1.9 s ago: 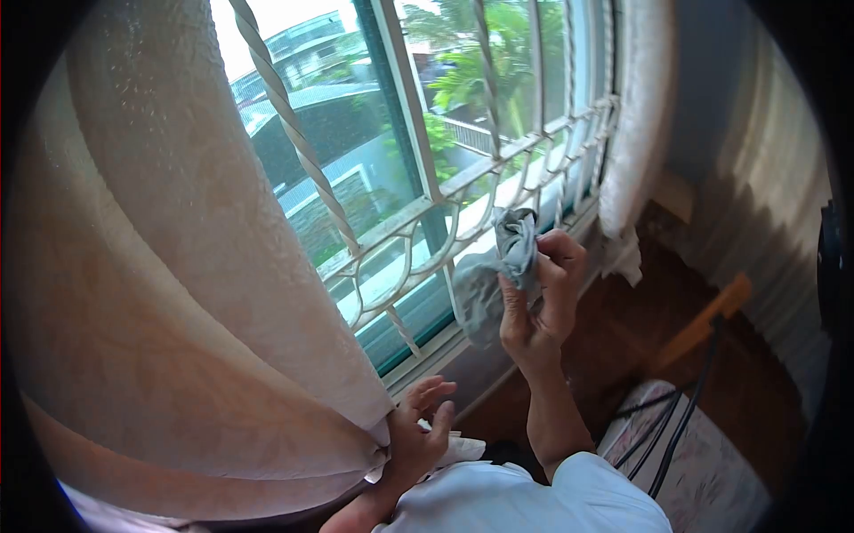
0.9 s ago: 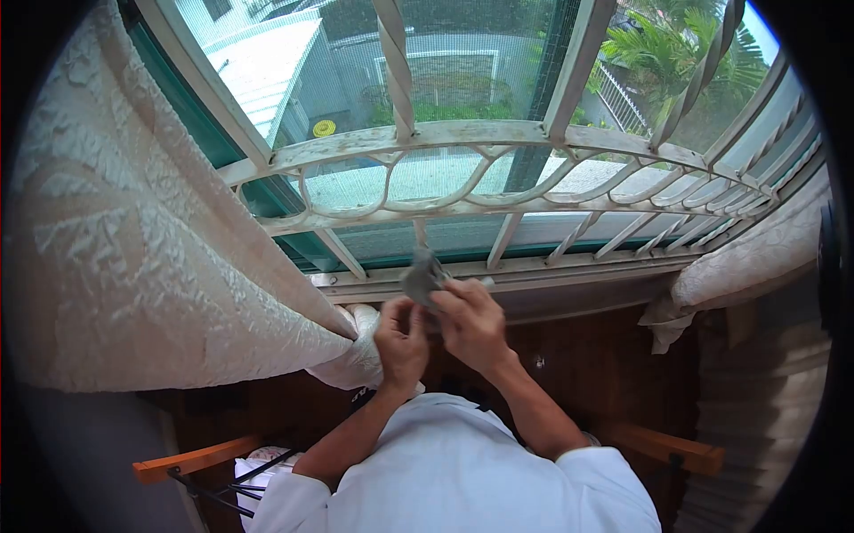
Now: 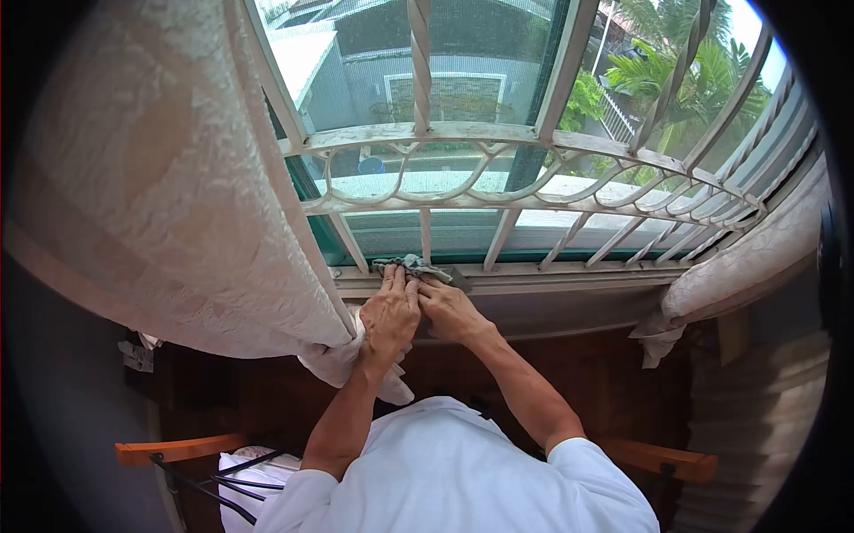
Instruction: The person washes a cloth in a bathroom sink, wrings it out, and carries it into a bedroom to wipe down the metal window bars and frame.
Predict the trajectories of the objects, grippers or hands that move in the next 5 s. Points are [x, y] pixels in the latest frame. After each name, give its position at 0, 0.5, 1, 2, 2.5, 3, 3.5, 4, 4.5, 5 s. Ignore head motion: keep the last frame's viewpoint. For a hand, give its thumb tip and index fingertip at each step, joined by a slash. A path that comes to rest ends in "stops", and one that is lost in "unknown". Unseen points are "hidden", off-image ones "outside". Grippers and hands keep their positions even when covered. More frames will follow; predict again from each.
gray cleaning cloth: [419, 270] [422, 282] [422, 282] [422, 282] [422, 282] [422, 282] [420, 284] [455, 317] [432, 305] [406, 259]
knotted cream patterned curtain: [180, 213] [180, 213] [180, 213] [180, 213] hidden [72, 231] [72, 231] [72, 231] [72, 231] [55, 226]
left hand: [413, 279]/[401, 264] [410, 351]/[407, 329] unknown
right hand: [431, 313]/[411, 289] [532, 300]/[535, 281] unknown

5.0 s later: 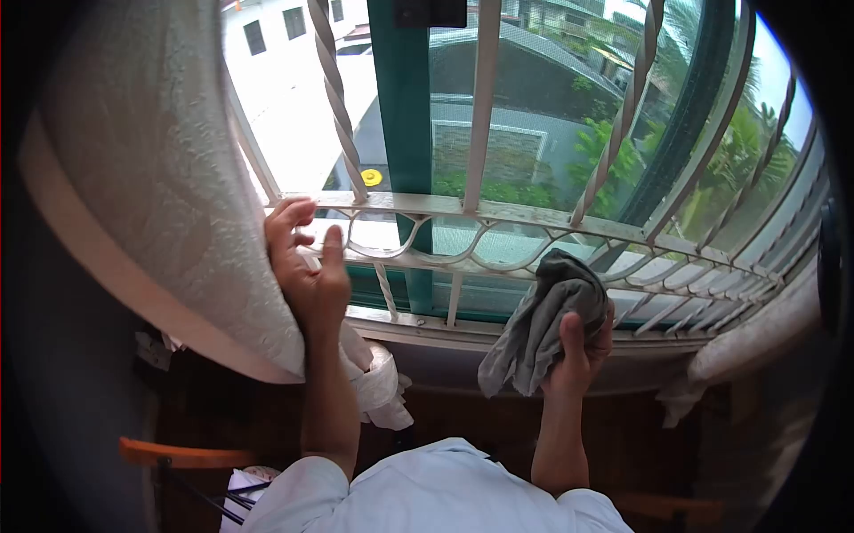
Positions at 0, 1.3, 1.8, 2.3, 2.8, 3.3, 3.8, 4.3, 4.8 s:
gray cleaning cloth: [544, 320] [470, 271] [511, 262] [509, 265] [537, 230] [565, 212] [641, 246] [632, 242] [667, 265]
knotted cream patterned curtain: [153, 200] [237, 204] [233, 196] [251, 189] [250, 152] [238, 155] [241, 169] [277, 174] [264, 203]
left hand: [329, 222]/[310, 203] [391, 269]/[404, 244] [409, 270]/[416, 246] [432, 281]/[449, 246] [426, 260]/[436, 199] [425, 260]/[443, 204] [454, 269]/[468, 204] [504, 271]/[530, 205] [502, 265]/[537, 209]
right hand: [572, 320]/[581, 289] [455, 294]/[472, 258] [497, 294]/[507, 254] [486, 286]/[492, 250] [490, 249]/[499, 202] [523, 248]/[538, 203] [610, 263]/[630, 222] [588, 260]/[604, 219] [602, 264]/[619, 226]

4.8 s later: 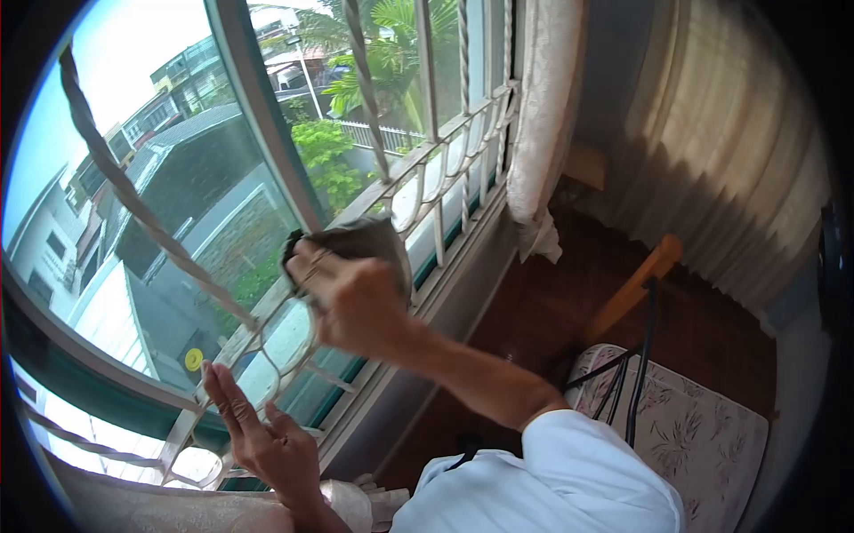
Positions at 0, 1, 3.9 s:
gray cleaning cloth: [354, 249] [316, 347] [427, 219]
left hand: [257, 410]/[216, 361] [250, 411]/[210, 365] outside
right hand: [316, 310]/[291, 269] [312, 378]/[281, 351] [438, 182]/[467, 160]

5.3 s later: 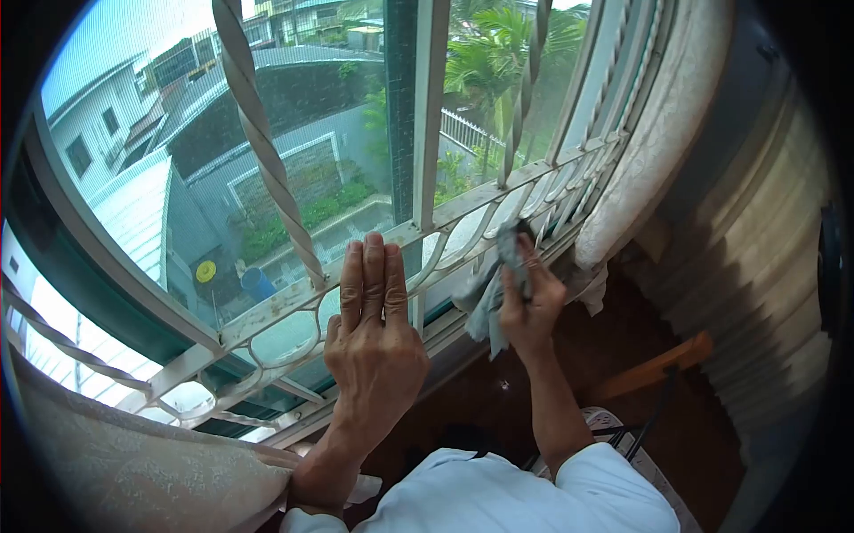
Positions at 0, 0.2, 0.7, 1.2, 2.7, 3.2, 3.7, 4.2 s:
gray cleaning cloth: [491, 286] [464, 267] [463, 310] hidden [394, 321] [418, 329] [443, 315] [479, 297]
left hand: [385, 314]/[387, 244] [387, 312]/[385, 243] [388, 467]/[356, 451] unknown
right hand: [498, 266]/[500, 236] [470, 282]/[466, 247] [460, 287]/[456, 253] unknown

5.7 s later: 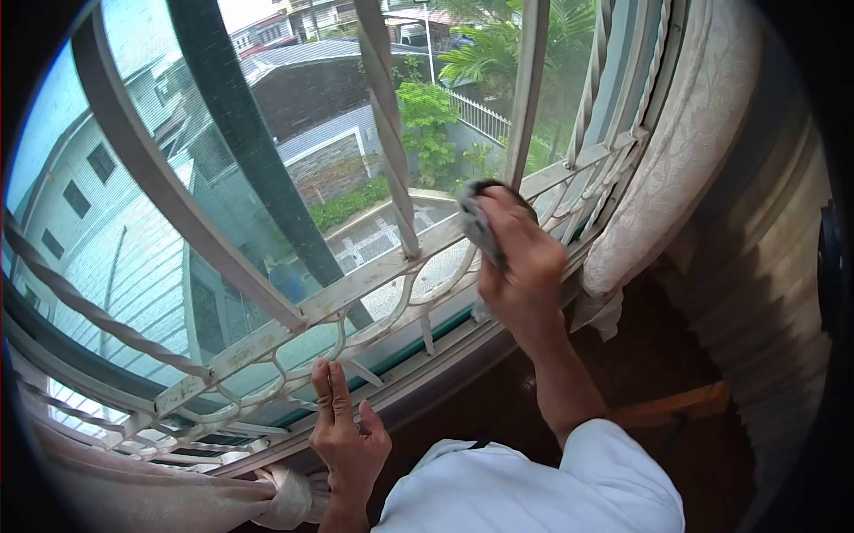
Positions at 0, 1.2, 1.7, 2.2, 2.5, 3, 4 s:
gray cleaning cloth: [483, 224] [534, 355] [559, 304] [557, 182] [533, 253] [443, 245] [429, 307]
left hand: [359, 405]/[331, 359] [513, 353]/[501, 356] [490, 354]/[484, 304] [420, 336]/[390, 260] [414, 332]/[385, 263] [410, 335]/[389, 265] [394, 342]/[396, 266]
right hand: [486, 237]/[487, 203] [552, 325]/[543, 318] [576, 283]/[583, 255] [547, 192]/[549, 164] [536, 239]/[540, 200] [465, 261]/[454, 222] [439, 312]/[427, 287]

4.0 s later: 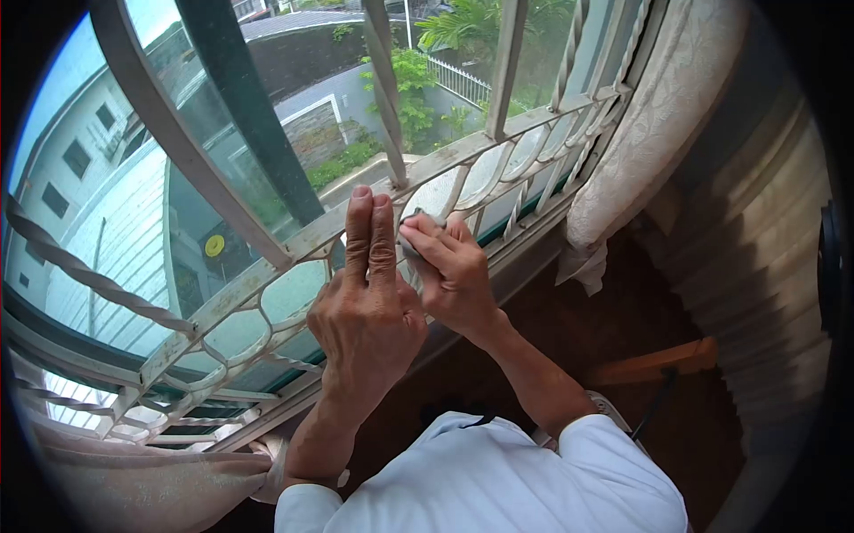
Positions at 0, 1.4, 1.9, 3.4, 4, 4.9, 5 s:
gray cleaning cloth: [415, 247] [515, 187] [514, 188] [589, 170] [569, 195] [551, 208] [543, 174]
left hand: [381, 279]/[381, 195] [485, 260]/[482, 201] [477, 252]/[478, 194] [549, 211]/[543, 159] [525, 217]/[522, 164] [518, 221]/[521, 166] [516, 221]/[518, 166]
right hand: [425, 252]/[412, 226] [517, 186]/[516, 165] [513, 208]/[510, 181] [589, 139]/[587, 123] [568, 165]/[572, 150] [538, 169]/[534, 157] [536, 180]/[535, 162]

